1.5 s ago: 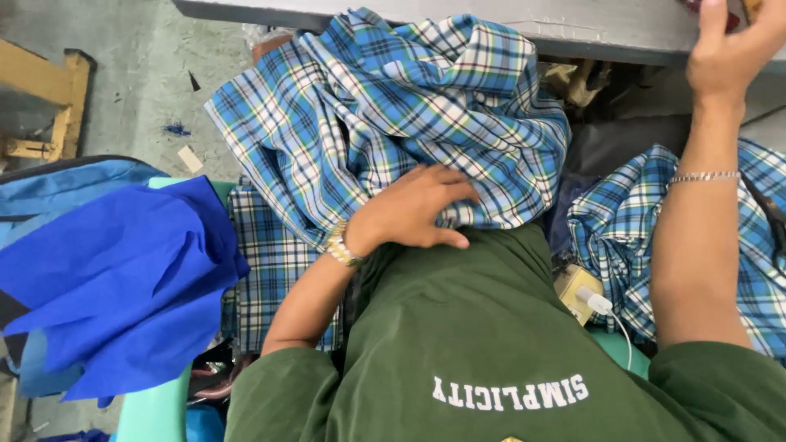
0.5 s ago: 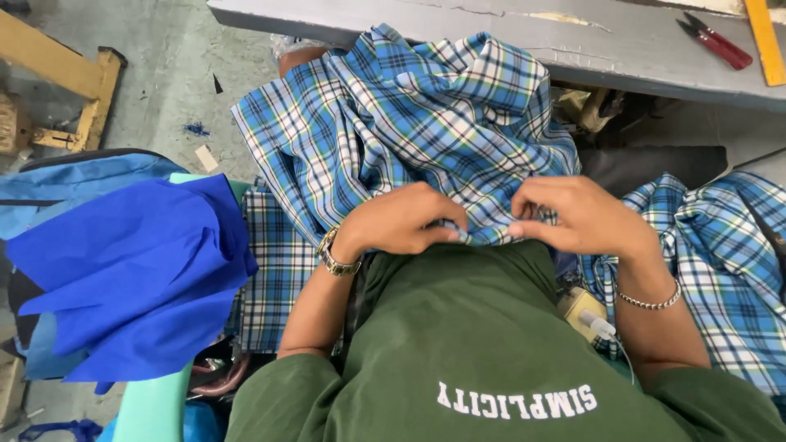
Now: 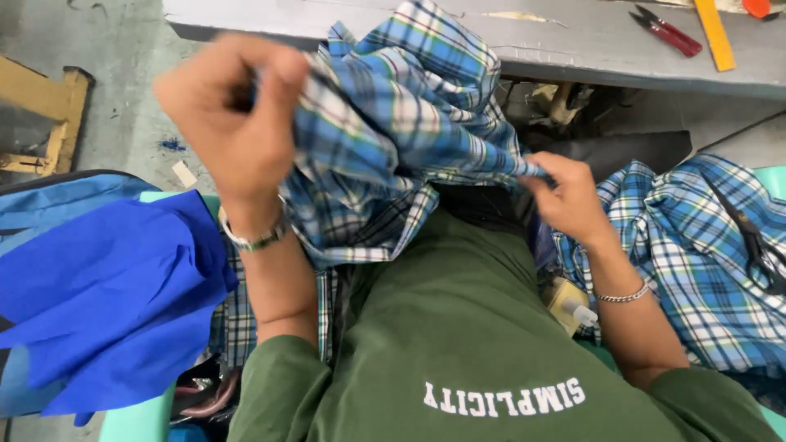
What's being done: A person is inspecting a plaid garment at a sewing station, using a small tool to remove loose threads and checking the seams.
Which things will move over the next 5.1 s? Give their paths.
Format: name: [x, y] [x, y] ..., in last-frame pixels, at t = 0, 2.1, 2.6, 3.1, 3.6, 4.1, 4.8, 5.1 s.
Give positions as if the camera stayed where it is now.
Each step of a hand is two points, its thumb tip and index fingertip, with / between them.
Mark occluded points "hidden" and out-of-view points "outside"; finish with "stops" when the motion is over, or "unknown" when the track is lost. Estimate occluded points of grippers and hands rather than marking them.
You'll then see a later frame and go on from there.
blue plaid garment with blue pocket lining: [393, 129] [444, 150] [447, 159] [452, 171] [452, 182] [442, 182] [462, 188] [432, 168]
red thread snips: [669, 32] [669, 32] [669, 32] [669, 32] [669, 32] [669, 32] [663, 52] [631, 75]
left hand: [295, 59]/[293, 89] [61, 105]/[51, 88] [309, 240]/[335, 221] [391, 248]/[374, 242] [363, 259]/[350, 256] [370, 267]/[362, 253] [459, 181]/[444, 160] [442, 206]/[453, 205]

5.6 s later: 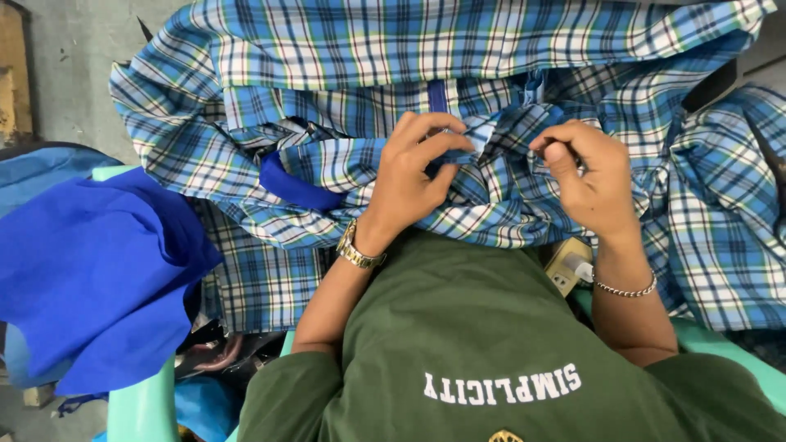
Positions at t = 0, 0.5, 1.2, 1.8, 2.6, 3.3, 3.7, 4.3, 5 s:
blue plaid garment with blue pocket lining: [430, 108] [428, 119] [428, 118] [422, 124] [423, 125] [420, 124] [423, 137] [424, 123] [436, 122]
red thread snips: [548, 150] [537, 165] [534, 169] [531, 180] [530, 179] [524, 180] [501, 194] [488, 196] [487, 193]
left hand: [447, 152]/[470, 148] [468, 157]/[467, 156] [463, 156]/[466, 153] [474, 164]/[478, 158] [477, 167]/[483, 160] [467, 170]/[468, 157] [290, 133]/[288, 131] [348, 135]/[334, 113] [318, 126]/[317, 142]
right hand: [546, 145]/[532, 145] [549, 161]/[526, 147] [514, 161]/[542, 159] [506, 167]/[535, 170] [506, 171]/[533, 173] [503, 174]/[517, 154] [473, 195]/[478, 181] [458, 197]/[470, 205] [459, 194]/[475, 203]

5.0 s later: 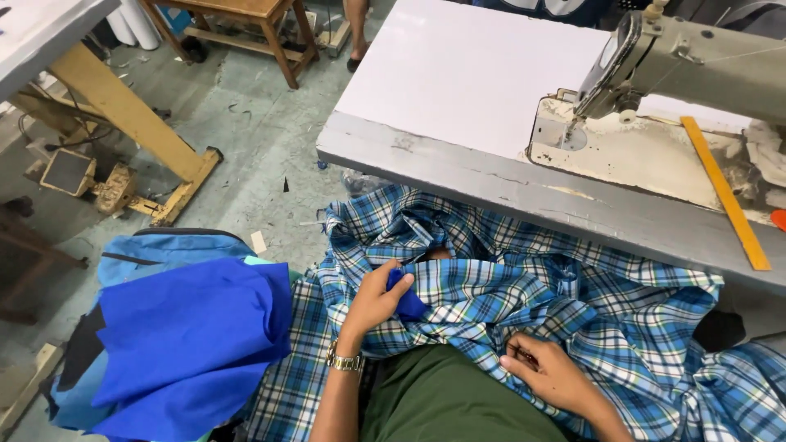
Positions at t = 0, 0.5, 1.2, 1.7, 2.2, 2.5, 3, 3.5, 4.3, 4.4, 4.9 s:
blue plaid garment with blue pocket lining: [491, 295] [504, 303] [541, 306] [523, 305] [477, 309] [493, 322] [517, 263] [514, 255] [504, 270] [503, 271] [511, 271]
red thread snips: [524, 357] [526, 353] [495, 319] [473, 296] [537, 250] [584, 217] [680, 148] [587, 160] [604, 169] [604, 168] [599, 172]
left hand: [411, 273]/[404, 284] [404, 278]/[389, 293] [428, 326]/[407, 338] [416, 311]/[397, 323] [368, 299]/[363, 313] [320, 306]/[340, 299] [421, 76]/[418, 99] [442, 121]/[445, 105] [435, 133]/[444, 127] [436, 133]/[444, 127] [442, 118]/[447, 102]
right hand: [500, 357]/[512, 370] [500, 358]/[511, 361] [457, 296]/[448, 262] [454, 299]/[447, 306] [487, 327]/[490, 322] [612, 260]/[615, 261] [639, 134]/[640, 147] [563, 153]/[563, 165] [569, 172]/[566, 163] [567, 173]/[564, 164] [564, 165]/[564, 167]

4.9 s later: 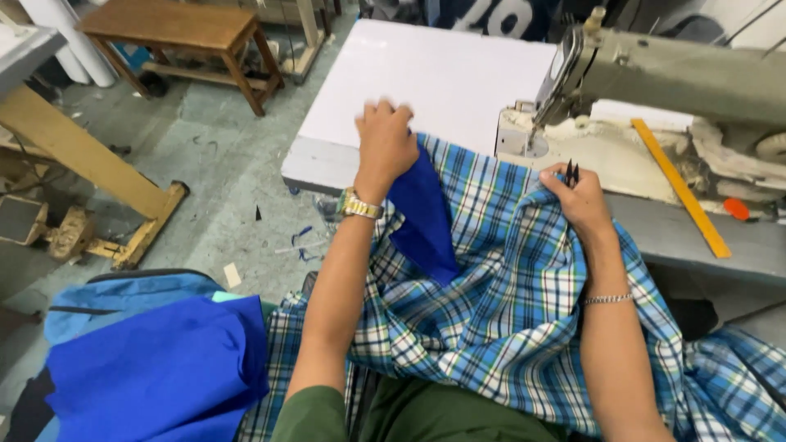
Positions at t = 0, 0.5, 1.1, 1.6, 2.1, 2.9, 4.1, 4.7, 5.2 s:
blue plaid garment with blue pocket lining: [497, 282] [500, 287] [497, 279] [509, 274] [512, 273] [490, 298] [502, 291] stops
red thread snips: [571, 177] [577, 182] [605, 176] [644, 181] [651, 183] hidden [615, 265] [612, 258] [586, 255]
left hand: [413, 135]/[417, 119] [490, 184]/[489, 162] [445, 169]/[419, 129] [431, 161]/[428, 158] [443, 164]/[446, 177] [489, 210]/[486, 210] [512, 220]/[480, 218] [500, 195]/[496, 183] [506, 278]/[494, 259]
right hand: [537, 173]/[537, 174] [537, 185]/[546, 192] [575, 164]/[577, 176] [621, 163]/[631, 178] [629, 166]/[638, 181] [495, 241]/[506, 216] [587, 243]/[578, 245] [581, 240]/[580, 234] [551, 237]/[554, 233]

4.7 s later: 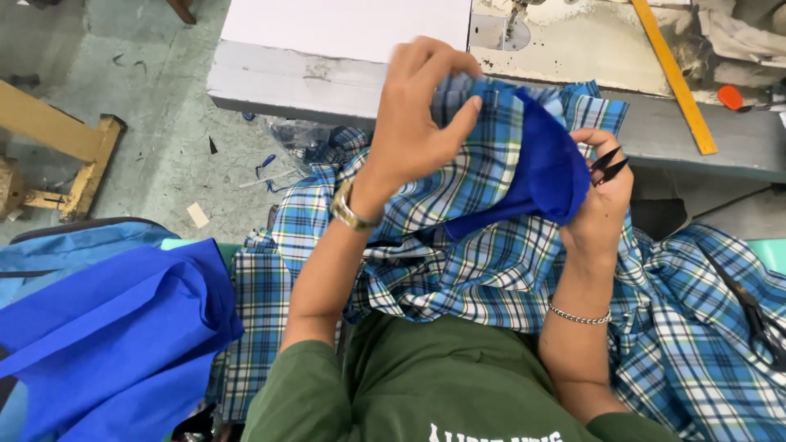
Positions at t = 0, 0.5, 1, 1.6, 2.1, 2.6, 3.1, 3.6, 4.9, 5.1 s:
blue plaid garment with blue pocket lining: [473, 215] [476, 214] [480, 215] [478, 214] [477, 216] [483, 192] [483, 192] [487, 186] [470, 205] [470, 205]
red thread snips: [604, 167] [576, 167] [584, 168] [607, 169] [584, 177] [574, 180] [646, 152] [580, 222] [588, 216] [609, 229]
left hand: [476, 99]/[471, 84] [485, 200]/[471, 179] [486, 186]/[468, 171] [469, 183]/[472, 204] [464, 176]/[452, 204] [521, 235]/[497, 183] [501, 202]/[504, 213] [506, 211]/[505, 220] [415, 173]/[425, 188] [319, 160]/[300, 139]
right hand: [572, 149]/[570, 142] [537, 148]/[540, 143] [545, 156]/[548, 144] [552, 154]/[548, 152] [543, 159]/[544, 159] [539, 159]/[536, 161] [681, 127]/[640, 128] [546, 239]/[553, 201] [552, 236]/[560, 193] [568, 260]/[576, 208]

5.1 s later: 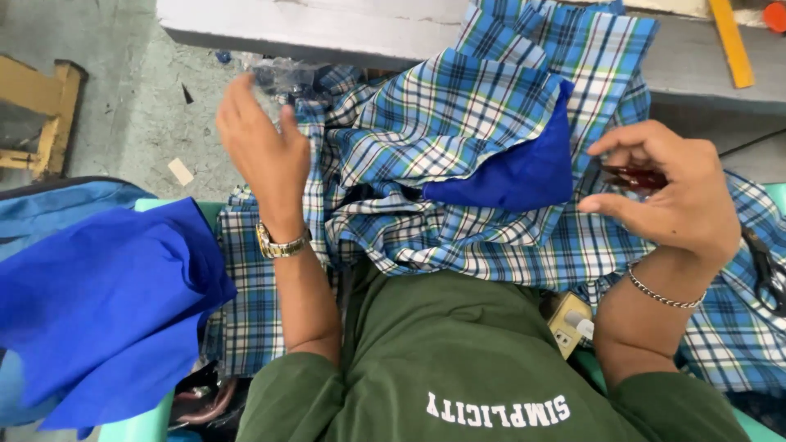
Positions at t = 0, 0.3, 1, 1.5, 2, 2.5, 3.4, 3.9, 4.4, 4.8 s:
blue plaid garment with blue pocket lining: [473, 153] [472, 151] [462, 141] [479, 149] [489, 144] [484, 134] [486, 136] [492, 137] [483, 134] [488, 143]
red thread snips: [632, 177] [560, 212] [508, 173] [602, 160] [601, 175] [538, 198] [553, 184] [541, 189] [514, 194] [606, 151]
left hand: [299, 101]/[275, 76] [450, 182]/[453, 168] [470, 138]/[466, 142] [470, 151]/[466, 160] [484, 152]/[478, 170] [504, 155]/[509, 162] [501, 169]/[498, 164] [502, 183]/[504, 167] [476, 158]/[479, 164] [479, 172]/[488, 141]
right hand: [582, 213]/[595, 153] [511, 239]/[510, 187] [476, 155]/[485, 169] [554, 146]/[574, 168] [557, 160]/[575, 179] [490, 188]/[527, 161] [510, 167]/[518, 178] [494, 185]/[509, 191] [472, 196]/[489, 195] [563, 120]/[567, 128]

